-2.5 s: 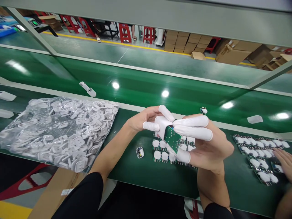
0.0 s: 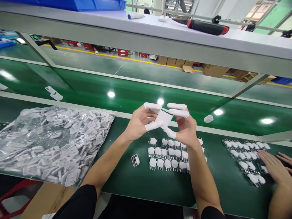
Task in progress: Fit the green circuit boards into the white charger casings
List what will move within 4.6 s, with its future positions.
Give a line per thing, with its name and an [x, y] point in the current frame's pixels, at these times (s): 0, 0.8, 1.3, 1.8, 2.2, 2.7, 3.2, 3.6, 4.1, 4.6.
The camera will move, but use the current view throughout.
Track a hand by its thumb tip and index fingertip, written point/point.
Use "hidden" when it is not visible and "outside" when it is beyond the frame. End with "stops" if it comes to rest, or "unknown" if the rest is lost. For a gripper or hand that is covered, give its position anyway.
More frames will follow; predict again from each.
white charger casing: [163, 119] [165, 125] [165, 125] [165, 127] [165, 127] [162, 118] [123, 110] [125, 127] [122, 128] [124, 126]
green circuit board: hidden [166, 125] [167, 125] [167, 128] [168, 128] [163, 117] hidden hidden hidden hidden
white charger casing: [209, 119] [209, 119] [209, 119] [209, 119] [209, 119] [209, 119] [209, 119] [209, 119] [149, 114] hidden
green circuit board: [137, 107] [137, 107] [137, 107] [137, 107] [137, 107] [137, 107] [133, 106] [130, 104] [142, 107] [161, 111]
left hand: [163, 128]/[160, 109] [165, 135]/[166, 116] [164, 134]/[165, 119] [164, 137]/[160, 116] [165, 139]/[165, 119] [161, 127]/[161, 114] [127, 112]/[122, 107] [126, 131]/[125, 126] [122, 126]/[114, 121] [152, 123]/[150, 115]
right hand: [163, 131]/[169, 113] [163, 135]/[174, 121] [162, 130]/[168, 117] [163, 137]/[168, 124] [165, 137]/[166, 123] [176, 110]/[168, 103] [124, 106]/[127, 102] [124, 103]/[127, 101] [159, 105]/[163, 104] [148, 112]/[152, 111]

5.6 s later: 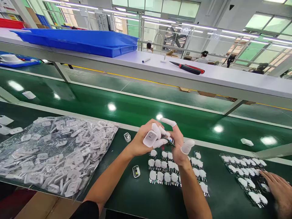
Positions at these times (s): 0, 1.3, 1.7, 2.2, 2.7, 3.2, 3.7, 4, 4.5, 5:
white charger casing: [151, 138] [159, 131] [158, 138] [157, 138] [158, 139] [159, 137] [162, 134] stops
green circuit board: [170, 140] [182, 144] [171, 147] [169, 147] [167, 147] [163, 141] [164, 133] hidden hidden hidden
left hand: [168, 145]/[160, 140] [165, 143]/[158, 132] [172, 143]/[164, 135] [168, 139]/[167, 135] [169, 141]/[168, 135] [172, 142]/[162, 138] [175, 141]/[172, 131] [163, 145]/[169, 129] [162, 144]/[167, 129] [163, 144]/[164, 131]
right hand: [192, 141]/[162, 121] [177, 154]/[190, 136] [165, 158]/[179, 140] unknown

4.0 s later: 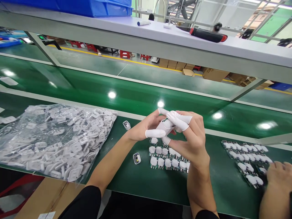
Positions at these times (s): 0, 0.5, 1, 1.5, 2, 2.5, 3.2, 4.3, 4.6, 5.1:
white charger casing: [165, 127] [163, 127] [163, 126] [163, 125] [163, 122] [147, 105] [155, 113] [158, 123] [148, 126] [147, 127]
left hand: [165, 137]/[172, 117] [164, 136]/[170, 118] [165, 136]/[166, 120] [165, 137]/[165, 118] [164, 131]/[164, 113] [143, 98]/[145, 101] [158, 116]/[154, 116] [160, 124]/[157, 125] [151, 127]/[148, 128] [149, 128]/[146, 129]
right hand: [170, 128]/[169, 116] [166, 128]/[165, 122] [165, 128]/[168, 123] [166, 128]/[168, 124] [165, 128]/[169, 114] [171, 130]/[187, 110] [174, 130]/[186, 115] [186, 127]/[195, 117] [188, 129]/[199, 119] [184, 130]/[191, 121]

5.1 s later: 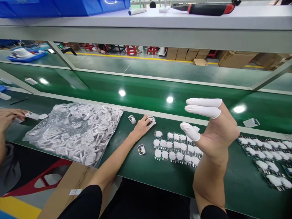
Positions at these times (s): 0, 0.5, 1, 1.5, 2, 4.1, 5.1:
white charger casing: [152, 120] [151, 118] [152, 118] [142, 106] [142, 111] hidden [137, 118]
left hand: [154, 122]/[151, 123] [153, 121]/[152, 122] [154, 120]/[153, 121] [138, 108]/[143, 107] [131, 110]/[143, 109] unknown
right hand: [181, 120]/[187, 110] [179, 120]/[184, 110] [180, 121]/[186, 111] [183, 124]/[192, 113] [185, 124]/[196, 111] [170, 133]/[176, 125] [176, 124]/[178, 116]

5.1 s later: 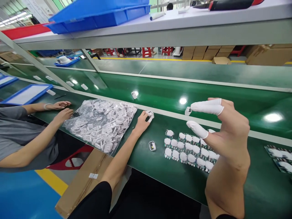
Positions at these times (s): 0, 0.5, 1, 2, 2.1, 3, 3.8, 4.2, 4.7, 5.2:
white charger casing: [150, 115] [142, 117] [143, 120] [146, 118] [145, 118] [141, 115] [143, 117] [167, 88] [155, 82] [153, 93]
left hand: [153, 115]/[150, 116] [136, 117]/[144, 116] [137, 119]/[144, 117] [148, 119]/[147, 119] [147, 118]/[147, 119] [144, 117]/[143, 115] [147, 118]/[144, 118] [152, 90]/[161, 93] [152, 88]/[164, 95] [161, 94]/[158, 95]
right hand: [189, 120]/[192, 111] [191, 117]/[196, 106] [189, 121]/[196, 109] [188, 122]/[191, 112] [187, 122]/[190, 112] [186, 121]/[189, 112] [197, 123]/[200, 113] [208, 118]/[215, 106] [191, 117]/[195, 104] [190, 118]/[190, 106]

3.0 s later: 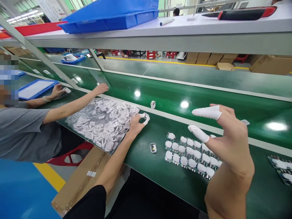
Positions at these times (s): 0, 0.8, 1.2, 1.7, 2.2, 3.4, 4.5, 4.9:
white charger casing: [145, 117] [146, 120] [175, 94] [165, 88] [157, 96] [137, 97] [156, 103] [154, 101]
white charger casing: [153, 105] [153, 105] [153, 105] [153, 105] [153, 105] hidden [135, 93] [135, 93]
white charger casing: [245, 122] [245, 122] [245, 122] [245, 122] [245, 122] [245, 122] [245, 122] [172, 100]
left hand: [147, 119]/[146, 118] [149, 121]/[146, 121] [158, 94]/[166, 97] [158, 92]/[169, 99] [165, 98]/[162, 98] unknown
right hand: [191, 127]/[194, 118] [201, 129]/[206, 119] [212, 125]/[220, 114] [195, 122]/[200, 111] [194, 124]/[195, 112] [191, 126]/[191, 110] [190, 120]/[193, 111] [204, 114]/[208, 109]

